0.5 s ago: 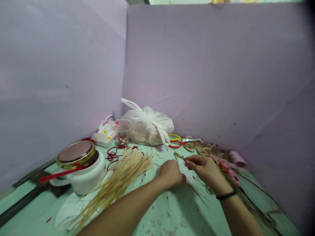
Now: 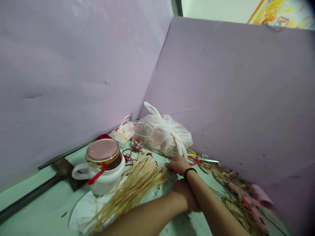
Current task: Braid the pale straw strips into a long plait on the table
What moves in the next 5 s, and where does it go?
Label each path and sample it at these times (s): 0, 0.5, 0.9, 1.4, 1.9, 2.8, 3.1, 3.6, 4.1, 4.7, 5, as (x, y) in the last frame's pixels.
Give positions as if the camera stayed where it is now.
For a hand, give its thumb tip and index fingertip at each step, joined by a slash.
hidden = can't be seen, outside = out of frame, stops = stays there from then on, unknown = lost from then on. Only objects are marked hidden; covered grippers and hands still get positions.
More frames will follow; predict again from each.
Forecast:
pale straw plait with loose ends: (193, 185) (192, 185) (197, 190) (198, 189) (197, 190) (199, 189) (198, 190) (197, 189) (196, 190) (199, 190) (200, 190)
pale straw strip: (148, 182) (247, 215) (222, 232) (216, 230) (215, 234) hidden hidden hidden hidden hidden hidden
right hand: (167, 164)/(170, 169) (213, 167)/(214, 171) (202, 195)/(203, 197) (200, 198)/(201, 196) (196, 193)/(197, 194) (198, 197)/(200, 197) (198, 196)/(200, 196) (199, 194)/(201, 197) unknown

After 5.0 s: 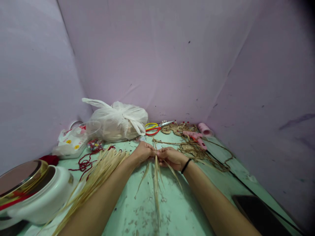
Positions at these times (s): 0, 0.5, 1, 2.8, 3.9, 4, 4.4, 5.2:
pale straw plait with loose ends: (156, 153) (155, 154) (154, 154) (160, 160) (157, 154) stops
right hand: (155, 155)/(158, 155) (156, 157)/(160, 156) (156, 158)/(158, 158) (158, 159)/(160, 157) (162, 159)/(161, 160) (163, 160)/(162, 162) (160, 161)/(159, 164) (160, 160)/(159, 160)

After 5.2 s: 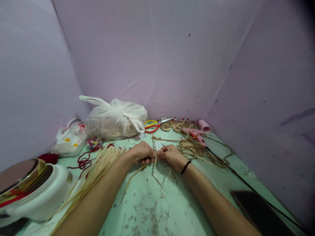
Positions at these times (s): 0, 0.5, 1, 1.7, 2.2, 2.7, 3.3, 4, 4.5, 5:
pale straw plait with loose ends: (156, 153) (155, 153) (154, 144) (154, 152) (155, 152) (155, 153) stops
left hand: (155, 157)/(155, 160) (155, 157)/(153, 162) (162, 161)/(159, 161) (154, 157)/(152, 157) (156, 157)/(151, 156) (155, 156)/(152, 156) (153, 158)/(153, 160) (120, 159)/(119, 160) (120, 153)/(121, 154) (126, 146)/(120, 148)
right hand: (159, 157)/(158, 157) (159, 157)/(157, 157) (158, 156)/(159, 155) (157, 156)/(156, 158) (159, 162)/(159, 166) (159, 155)/(158, 156) (157, 158)/(158, 159) stops

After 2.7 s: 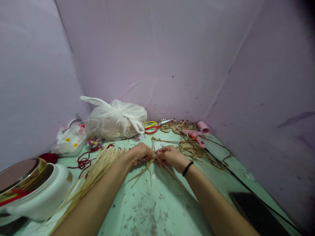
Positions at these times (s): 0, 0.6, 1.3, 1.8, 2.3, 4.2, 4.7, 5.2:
left hand: (154, 157)/(151, 157) (153, 159)/(152, 160) (120, 159)/(119, 160) (119, 154)/(121, 155) (126, 147)/(120, 148) unknown

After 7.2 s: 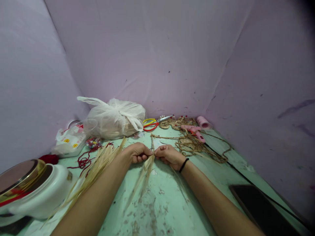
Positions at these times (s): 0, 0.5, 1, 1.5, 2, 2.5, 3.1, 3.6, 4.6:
pale straw strip: (139, 180) (166, 178) (176, 174) (179, 171) (175, 176) (174, 169) hidden hidden hidden
left hand: (155, 154)/(151, 156) (163, 150)/(152, 156) (160, 153)/(154, 157) (156, 153)/(153, 156) (157, 155)/(152, 154) (155, 155)/(152, 155) (153, 155)/(150, 152) (156, 155)/(150, 154) (152, 156)/(152, 158)
right hand: (155, 155)/(156, 155) (154, 152)/(158, 153) (157, 154)/(155, 154) (157, 156)/(157, 154) (157, 156)/(157, 155) (158, 156)/(158, 156) (160, 158)/(157, 162) (163, 154)/(160, 155) (154, 157)/(155, 158)

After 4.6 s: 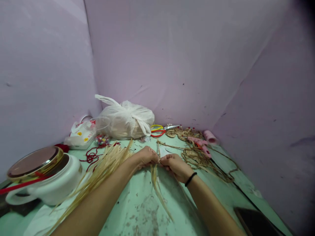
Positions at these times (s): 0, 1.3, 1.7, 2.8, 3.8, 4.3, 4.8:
right hand: (160, 163)/(161, 165) (161, 162)/(165, 165) (160, 161)/(162, 165) (160, 165)/(161, 167) (159, 173)/(159, 174) (163, 158)/(162, 160) (159, 166)/(159, 169)

